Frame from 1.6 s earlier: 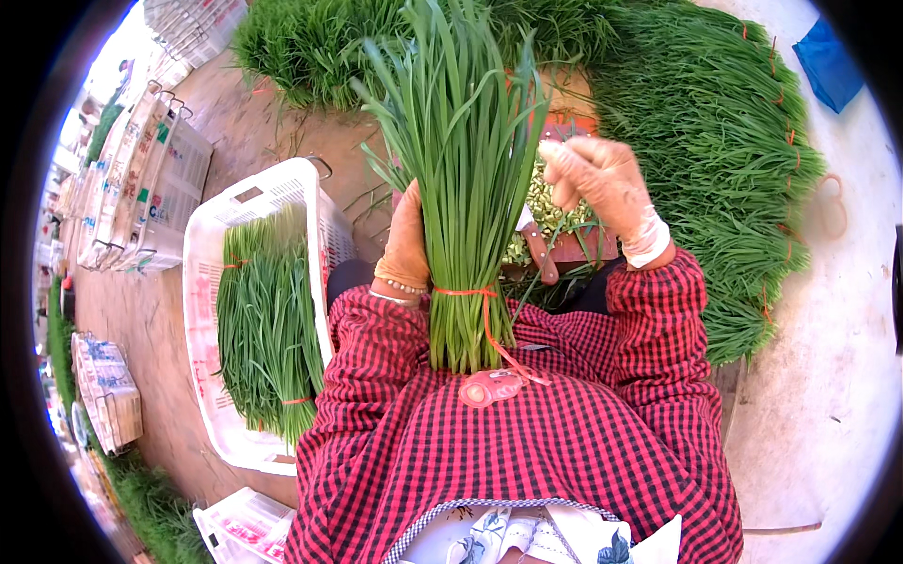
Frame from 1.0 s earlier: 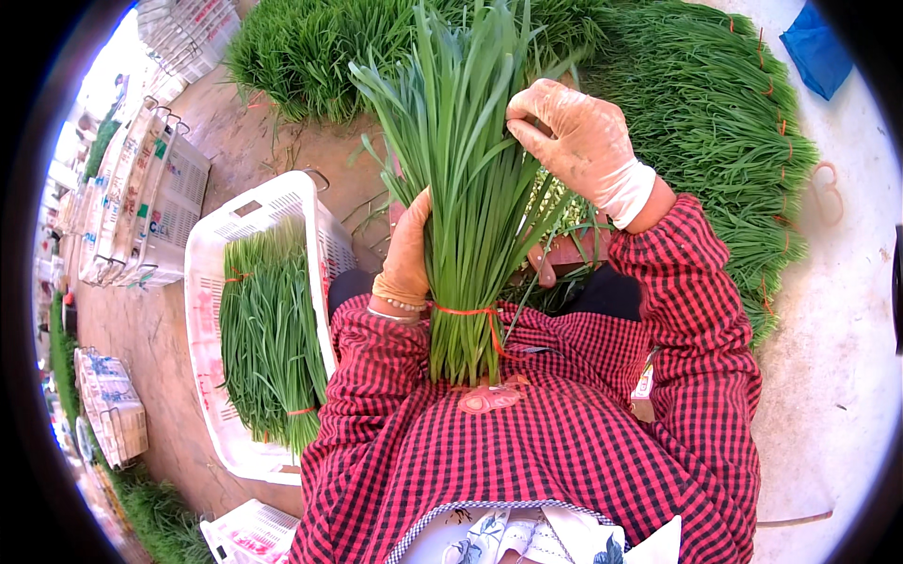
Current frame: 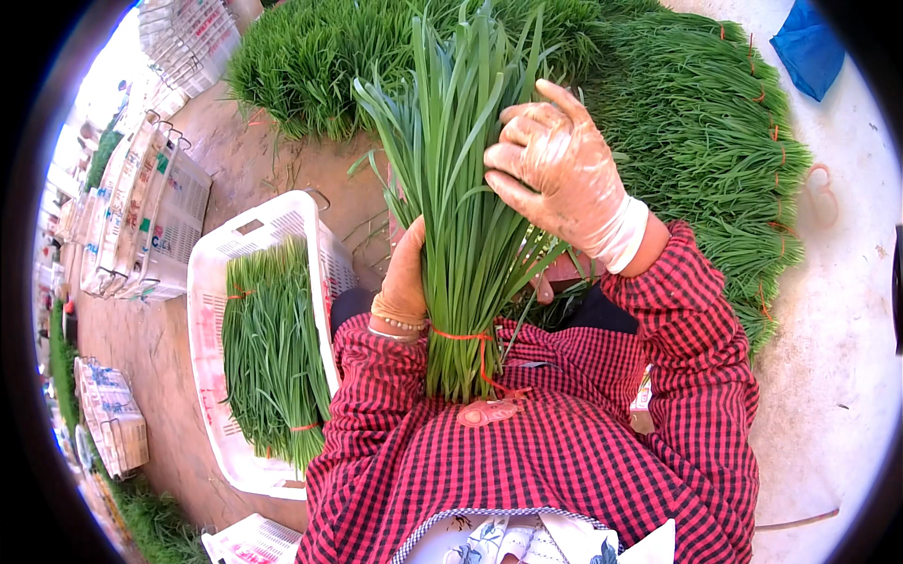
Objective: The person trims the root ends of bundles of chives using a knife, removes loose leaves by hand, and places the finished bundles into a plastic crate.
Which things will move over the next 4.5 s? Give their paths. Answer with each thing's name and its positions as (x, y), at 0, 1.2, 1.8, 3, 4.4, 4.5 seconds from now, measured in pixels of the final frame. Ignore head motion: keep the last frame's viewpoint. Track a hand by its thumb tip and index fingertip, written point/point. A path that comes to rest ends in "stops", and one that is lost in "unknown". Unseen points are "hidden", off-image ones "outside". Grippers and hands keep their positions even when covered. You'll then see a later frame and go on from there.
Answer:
chive bundle tied with red string: (459, 226) (450, 205) (453, 224) (471, 222) (444, 225) (444, 224)
left hand: (431, 218)/(463, 209) (430, 198)/(439, 185) (415, 208)/(437, 196) (434, 212)/(441, 201) (404, 220)/(422, 202) (414, 220)/(427, 202)
right hand: (502, 175)/(502, 164) (471, 237)/(488, 200) (509, 224)/(514, 200) (526, 177)/(531, 175) (499, 256)/(502, 224) (488, 250)/(482, 218)

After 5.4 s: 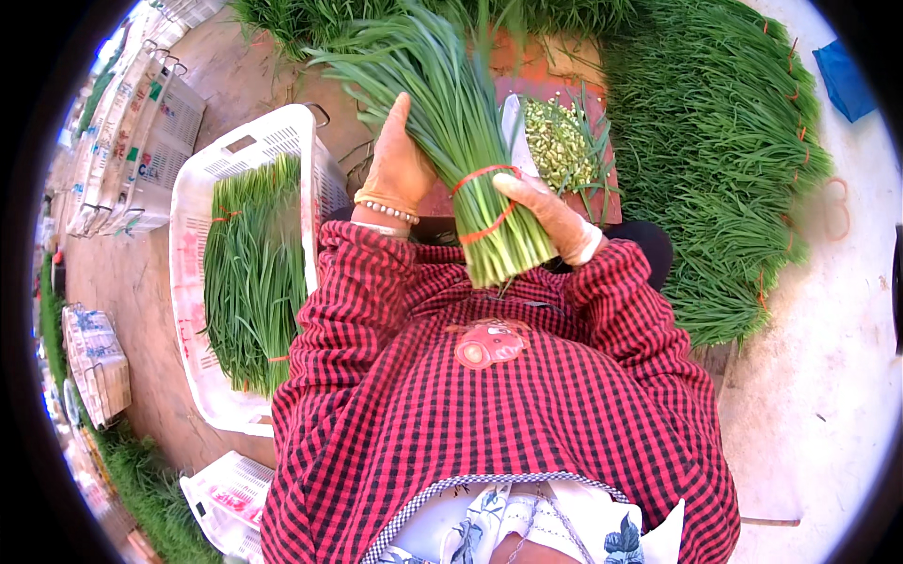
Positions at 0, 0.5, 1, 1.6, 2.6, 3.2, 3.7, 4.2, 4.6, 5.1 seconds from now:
chive bundle tied with red string: (454, 134) (439, 160) (378, 142) (206, 236) (276, 302) (251, 320) stops
chive bundle tied with red string: hidden hidden hidden hidden hidden hidden (696, 292) (696, 292) (700, 280) (789, 263)
left hand: (401, 102)/(442, 92) (417, 157)/(483, 165) (385, 156)/(438, 147) (231, 207)/(252, 187) (280, 333)/(280, 336) (261, 311)/(235, 316) (239, 349)/(225, 346) (298, 265)/(282, 243) (297, 235)/(285, 214) (535, 44)/(527, 43)
right hand: (504, 181)/(474, 186) (493, 179)/(467, 194) (464, 188)/(437, 171) (413, 214)/(409, 173) (572, 190)/(572, 187) (642, 176)/(638, 175) (650, 366)/(644, 373) (756, 303)/(755, 315) (740, 271)/(737, 289) (811, 284)/(821, 279)

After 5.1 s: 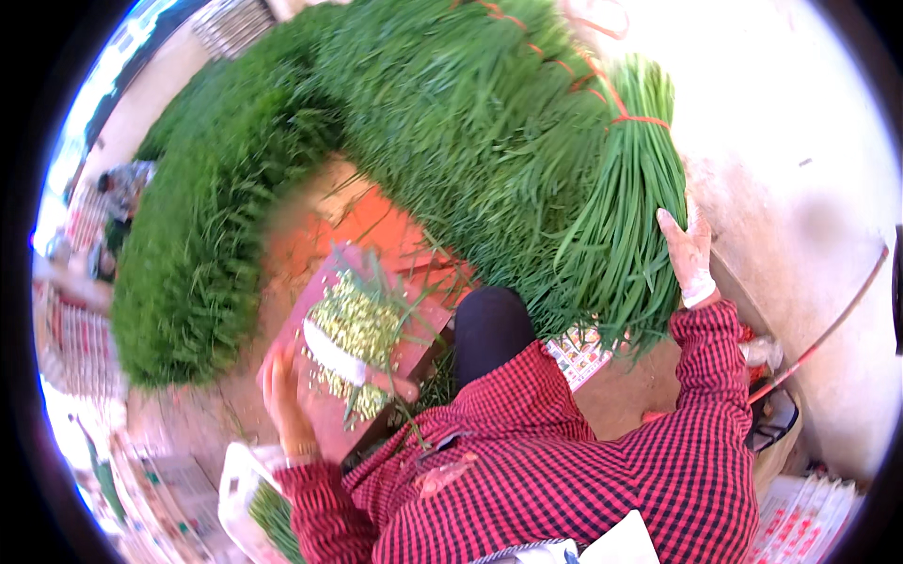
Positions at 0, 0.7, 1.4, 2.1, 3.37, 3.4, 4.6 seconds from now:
chive bundle tied with red string: (632, 204) (228, 494) (315, 436) (332, 439) (348, 352) (350, 352) (321, 385)
knife with wooden handle: (353, 368) (355, 355) (344, 346) (348, 352) hidden hidden (389, 405)
left hand: (276, 364)/(278, 348) (226, 518)/(167, 479) (366, 383)/(297, 350) (368, 381)/(334, 370) (361, 452)/(354, 434) (361, 449)/(364, 435) (277, 435)/(281, 407)
right hand: (664, 213)/(676, 188) (397, 386)/(398, 359) (396, 378)/(393, 348) (394, 379)/(401, 363) (356, 389)/(349, 403) (360, 391)/(352, 405) (333, 312)/(325, 297)

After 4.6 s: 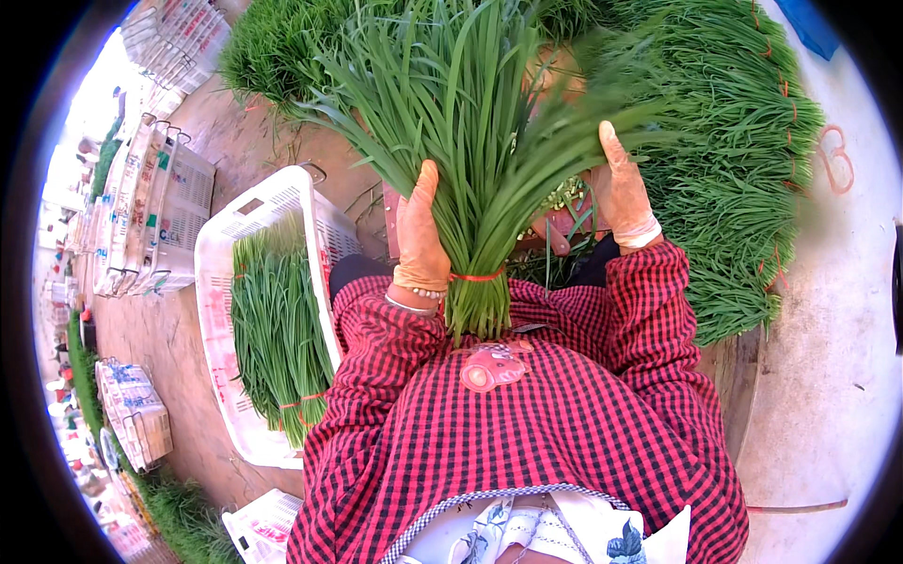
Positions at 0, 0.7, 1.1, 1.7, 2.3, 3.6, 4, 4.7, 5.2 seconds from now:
chive bundle tied with red string: (473, 176) (478, 158) (478, 163) (485, 165) (499, 145) (473, 187) (465, 190) stops
left hand: (425, 166)/(443, 152) (450, 167)/(447, 147) (445, 174)/(445, 155) (458, 175)/(455, 155) (490, 132)/(487, 112) (414, 164)/(446, 154) (407, 172)/(435, 162) (407, 171)/(432, 161) (398, 173)/(422, 164)
right hand: (604, 128)/(582, 117) (526, 141)/(509, 118) (569, 116)/(565, 120) (545, 174)/(540, 162) (497, 238)/(504, 200) (559, 105)/(555, 84) (595, 98)/(597, 96) (515, 147)/(518, 136) (557, 97)/(547, 74)

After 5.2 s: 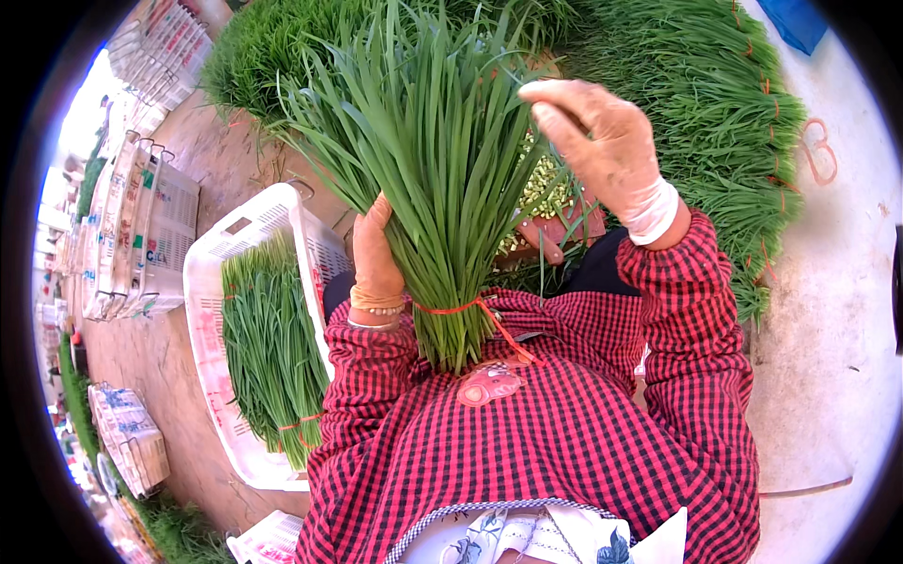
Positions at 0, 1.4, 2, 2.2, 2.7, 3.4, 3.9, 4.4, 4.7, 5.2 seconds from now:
chive bundle tied with red string: (444, 204) (442, 205) (448, 209) (439, 200) (407, 210) (402, 195) (427, 221) (426, 221) (432, 216) (432, 215)
loose chive stalk: hidden (393, 147) (429, 147) (453, 149) (462, 221) hidden hidden hidden hidden hidden
left hand: (383, 192)/(406, 181) (392, 185)/(418, 173) (417, 185)/(427, 169) (406, 185)/(416, 170) (350, 183)/(368, 173) (369, 187)/(375, 169) (346, 201)/(372, 166) (346, 210)/(376, 176) (345, 214)/(376, 182) (356, 207)/(382, 174)
right hand: (542, 110)/(531, 87) (510, 173)/(522, 156) (423, 153)/(441, 145) (450, 137)/(451, 144) (477, 196)/(471, 202) (422, 242)/(423, 200) (492, 266)/(520, 239) (436, 176)/(439, 150) (446, 129)/(436, 116) (438, 162)/(443, 149)

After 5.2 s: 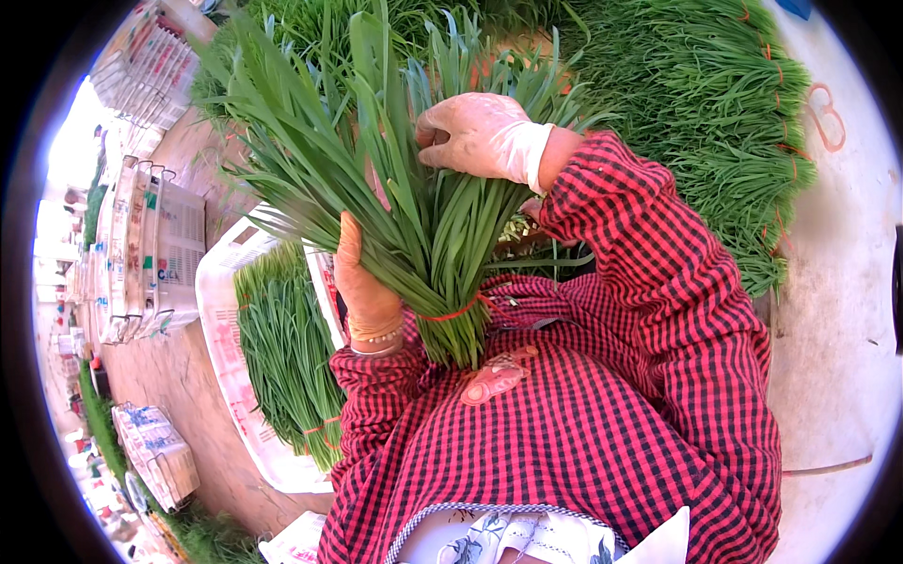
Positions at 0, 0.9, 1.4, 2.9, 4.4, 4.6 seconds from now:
loose chive stalk: hidden hidden hidden hidden (415, 200) (435, 174)
left hand: (345, 212)/(370, 176) (363, 201)/(374, 185) (363, 202)/(368, 186) (347, 193)/(378, 176) (478, 272)/(471, 252) (461, 257)/(471, 243)
right hand: (426, 157)/(430, 143) (433, 175)/(431, 151) (436, 180)/(434, 167) (455, 254)/(438, 244) (424, 215)/(442, 213) (431, 198)/(446, 203)

